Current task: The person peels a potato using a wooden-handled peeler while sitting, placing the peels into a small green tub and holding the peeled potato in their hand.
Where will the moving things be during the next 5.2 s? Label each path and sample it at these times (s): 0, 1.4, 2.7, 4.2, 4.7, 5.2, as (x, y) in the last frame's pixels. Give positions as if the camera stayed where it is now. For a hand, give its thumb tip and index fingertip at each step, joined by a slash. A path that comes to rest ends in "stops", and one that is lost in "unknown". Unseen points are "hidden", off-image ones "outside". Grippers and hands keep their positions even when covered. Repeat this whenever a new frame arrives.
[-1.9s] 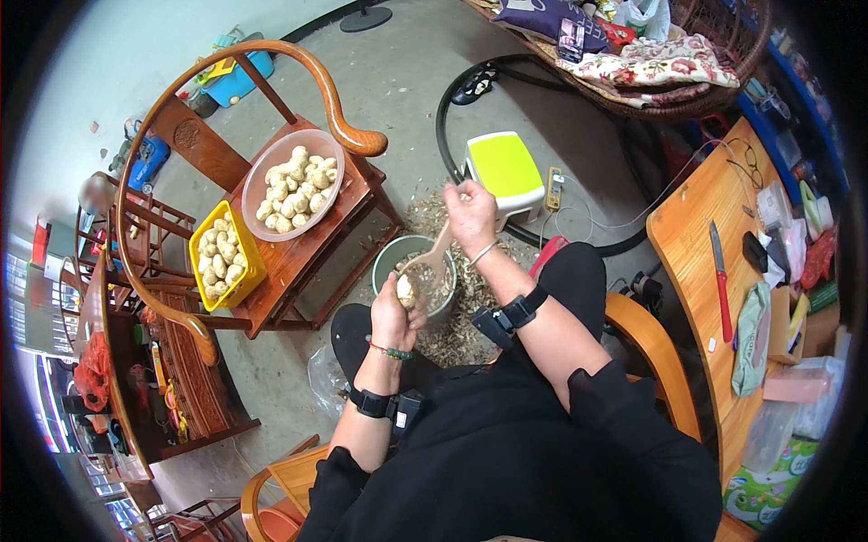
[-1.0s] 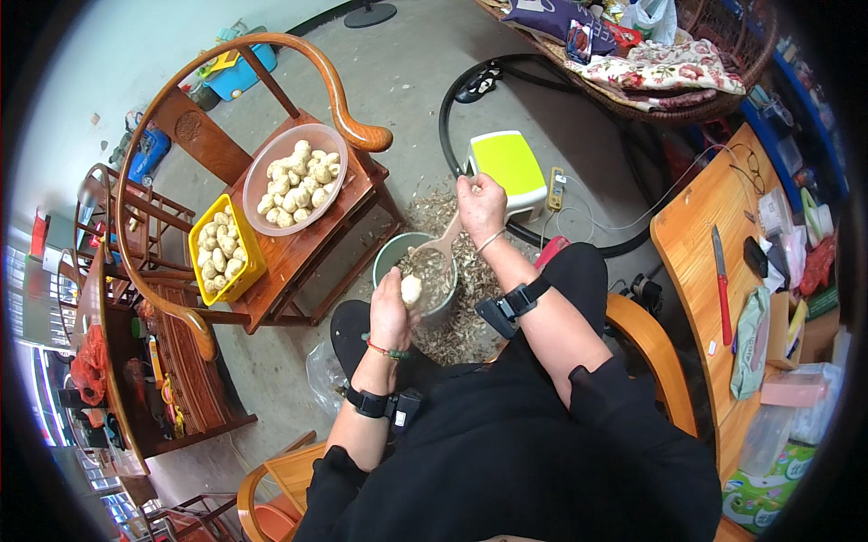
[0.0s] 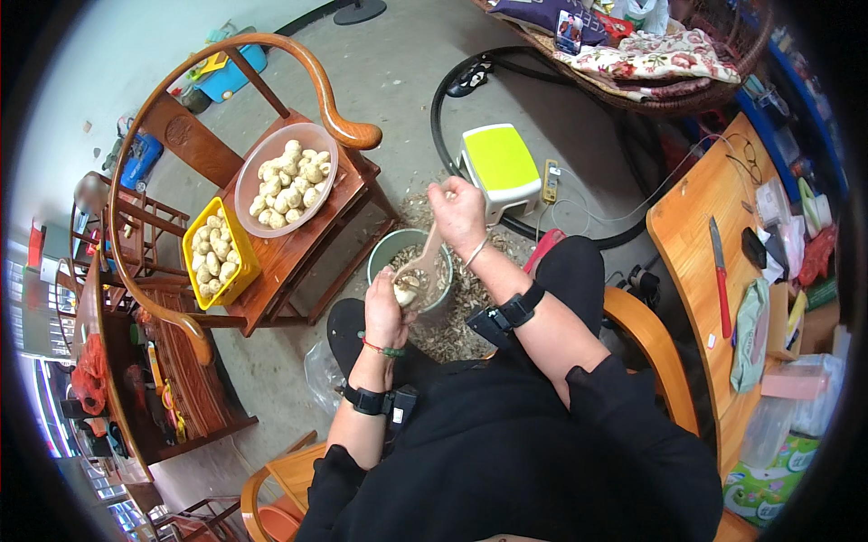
small pale potato: (403, 293) (403, 284) (395, 277) (389, 283) stops
wooden-handled peeler: (427, 255) (422, 258) (441, 235) (433, 246) (435, 252) (437, 234)
left hand: (388, 268)/(404, 276) (388, 269)/(409, 284) (416, 269)/(398, 260) (408, 277)/(402, 273) (413, 280)/(407, 276) (408, 275)/(393, 267)
right hand: (438, 185)/(441, 197) (432, 186)/(438, 199) (461, 175)/(465, 191) (442, 195)/(442, 208) (436, 206)/(437, 213) (459, 178)/(460, 193)

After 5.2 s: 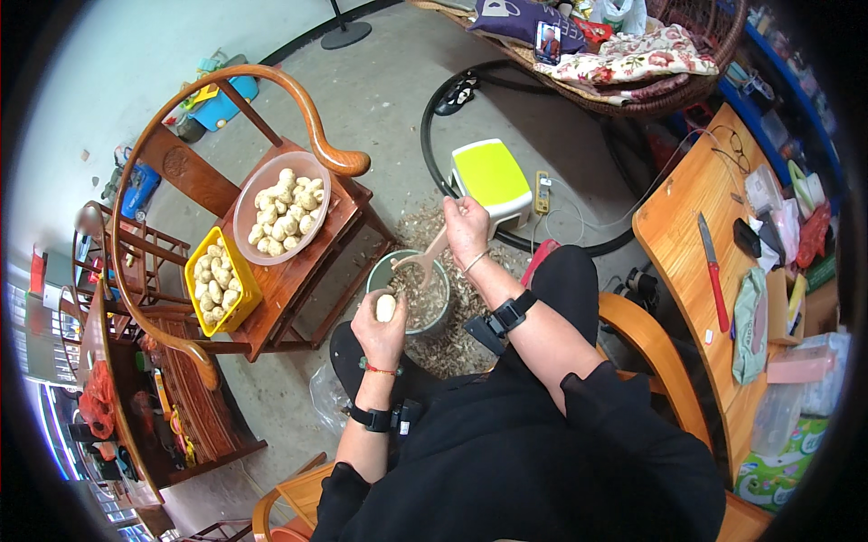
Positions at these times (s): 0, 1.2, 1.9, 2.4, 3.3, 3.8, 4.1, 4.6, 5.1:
small pale potato: (385, 308) (393, 304) (389, 300) (407, 303) (397, 303) (398, 305) (400, 311) (395, 297) (405, 304)
wooden-handled peeler: (430, 253) (436, 262) (438, 264) (447, 249) (432, 269) (434, 267) (451, 252) (455, 261) (443, 267)
left hand: (403, 294)/(389, 288) (413, 298)/(410, 287) (368, 277)/(396, 293) (392, 282)/(413, 291) (381, 287)/(392, 291) (381, 286)/(395, 294) (382, 287)/(404, 293) stops
right hand: (447, 197)/(449, 212) (430, 228)/(432, 232) (443, 211)/(447, 224) (459, 192)/(466, 205) (430, 208)/(440, 220) (437, 203)/(445, 215) (461, 192)/(469, 207) (462, 204)/(466, 216) (448, 206)/(456, 219)

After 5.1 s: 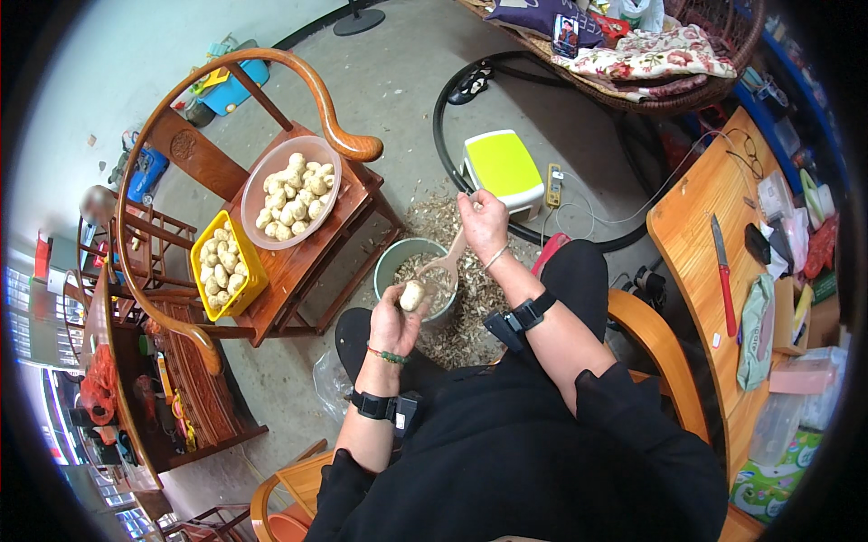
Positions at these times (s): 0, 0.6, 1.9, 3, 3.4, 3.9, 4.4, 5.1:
left hand: (394, 280)/(414, 279) (398, 284)/(411, 291) (392, 283)/(407, 287) (398, 276)/(421, 289) (403, 280)/(420, 294) (391, 272)/(420, 289) (404, 278)/(421, 295) (407, 282)/(395, 276)
right hand: (457, 196)/(466, 209) (454, 192)/(460, 202) (457, 194)/(466, 204) (443, 197)/(451, 210) (442, 198)/(448, 210) (446, 198)/(453, 211) (442, 197)/(449, 210) (461, 193)/(469, 206)

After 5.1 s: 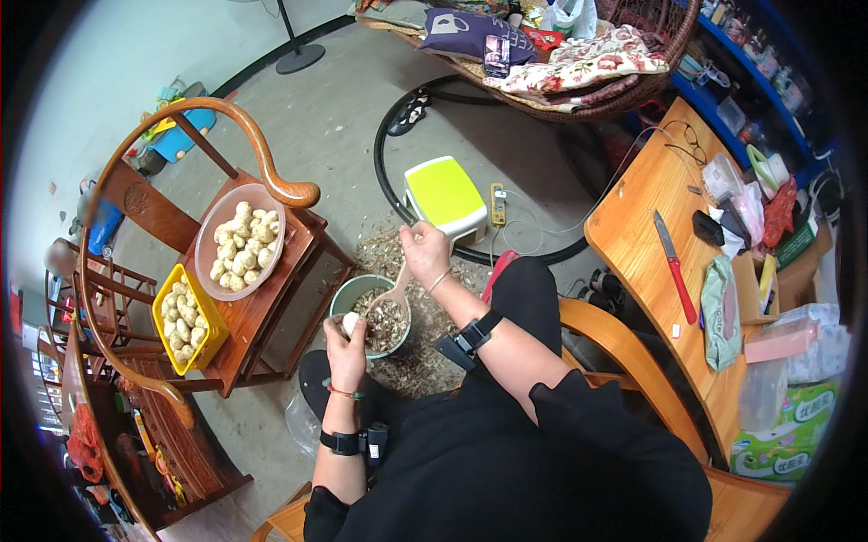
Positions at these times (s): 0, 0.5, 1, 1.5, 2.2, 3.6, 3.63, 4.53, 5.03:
wooden-handled peeler: (399, 290) (393, 293) (383, 298) (382, 295) (379, 296) (394, 283) (395, 280) (385, 292) (384, 283)
left hand: (359, 320)/(347, 316) (342, 313)/(358, 305) (348, 319)/(364, 318) (343, 318)/(356, 316) (347, 314)/(368, 320) (337, 316)/(355, 322) (337, 315)/(357, 322) (347, 316)/(365, 325) (341, 315)/(355, 320)
right hand: (402, 228)/(411, 240) (402, 227)/(410, 240) (382, 232)/(392, 245) (381, 229)/(392, 241) (384, 226)/(395, 240) (398, 218)/(410, 231) (401, 218)/(412, 230) (386, 225)/(396, 237) (386, 218)/(398, 231)

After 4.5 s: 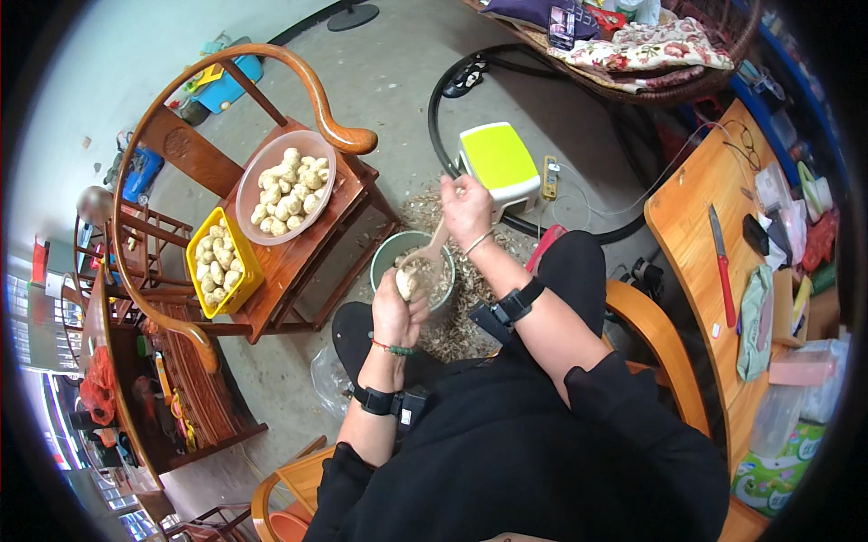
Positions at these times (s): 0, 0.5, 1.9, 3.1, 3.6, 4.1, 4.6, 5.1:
small pale potato: (406, 283) (407, 275) (400, 287) (403, 283) (400, 286) (407, 283) (432, 296) (399, 282)
wooden-handled peeler: (434, 248) (434, 238) (452, 233) (439, 242) (440, 237) (430, 243) (435, 229) (441, 227)
left hand: (392, 269)/(410, 280) (386, 268)/(400, 274) (417, 291)/(396, 273) (394, 277)/(403, 263) (395, 276)/(404, 265) (416, 273)/(404, 262) (437, 289)/(432, 285) (417, 268)/(414, 261)
right hand: (442, 180)/(451, 194) (443, 173)/(454, 188) (473, 168)/(478, 185) (450, 178)/(457, 193) (452, 173)/(461, 187) (441, 179)/(452, 193) (458, 168)/(464, 183) (466, 175)/(465, 191)

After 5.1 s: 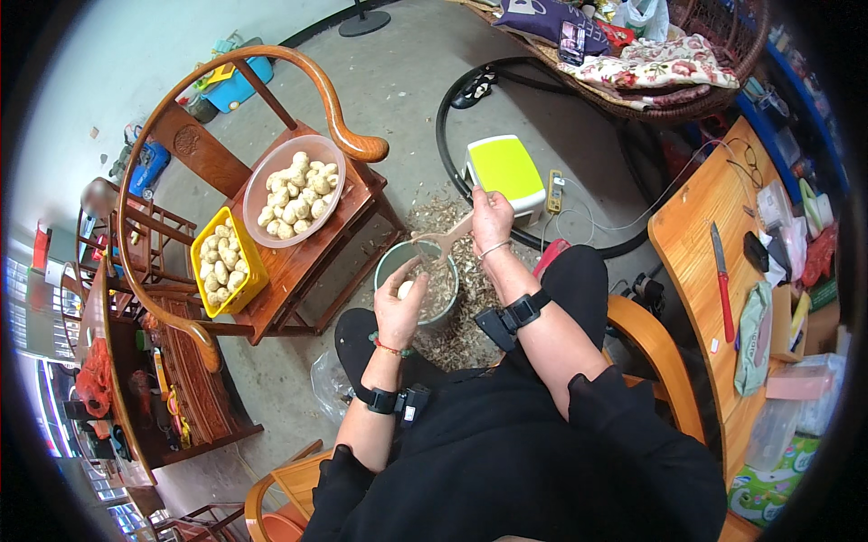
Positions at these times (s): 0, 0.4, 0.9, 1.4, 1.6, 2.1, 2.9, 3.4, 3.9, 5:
small pale potato: (406, 290) (393, 288) (386, 287) (379, 286) (397, 292) (399, 289) (407, 302) (413, 304) (397, 301) (402, 301)
wooden-handled peeler: (449, 237) (448, 244) (444, 245) (450, 248) (450, 246) (445, 249) (453, 257) (451, 262) (465, 277) (466, 330)
left hand: (424, 277)/(421, 270) (407, 272)/(403, 274) (427, 285)/(424, 274) (402, 275)/(392, 280) (416, 282)/(409, 274) (409, 276)/(404, 276) (431, 299)/(431, 294) (435, 298)/(432, 295) (398, 275)/(406, 276) (365, 270)/(408, 269)
right hand: (476, 187)/(474, 202) (470, 195)/(471, 207) (468, 195)/(469, 210) (476, 200)/(475, 213) (478, 200)/(475, 210) (473, 202)/(473, 213) (456, 222)/(459, 230) (449, 229)/(451, 235) (468, 227)/(471, 237) (416, 294)/(405, 277)

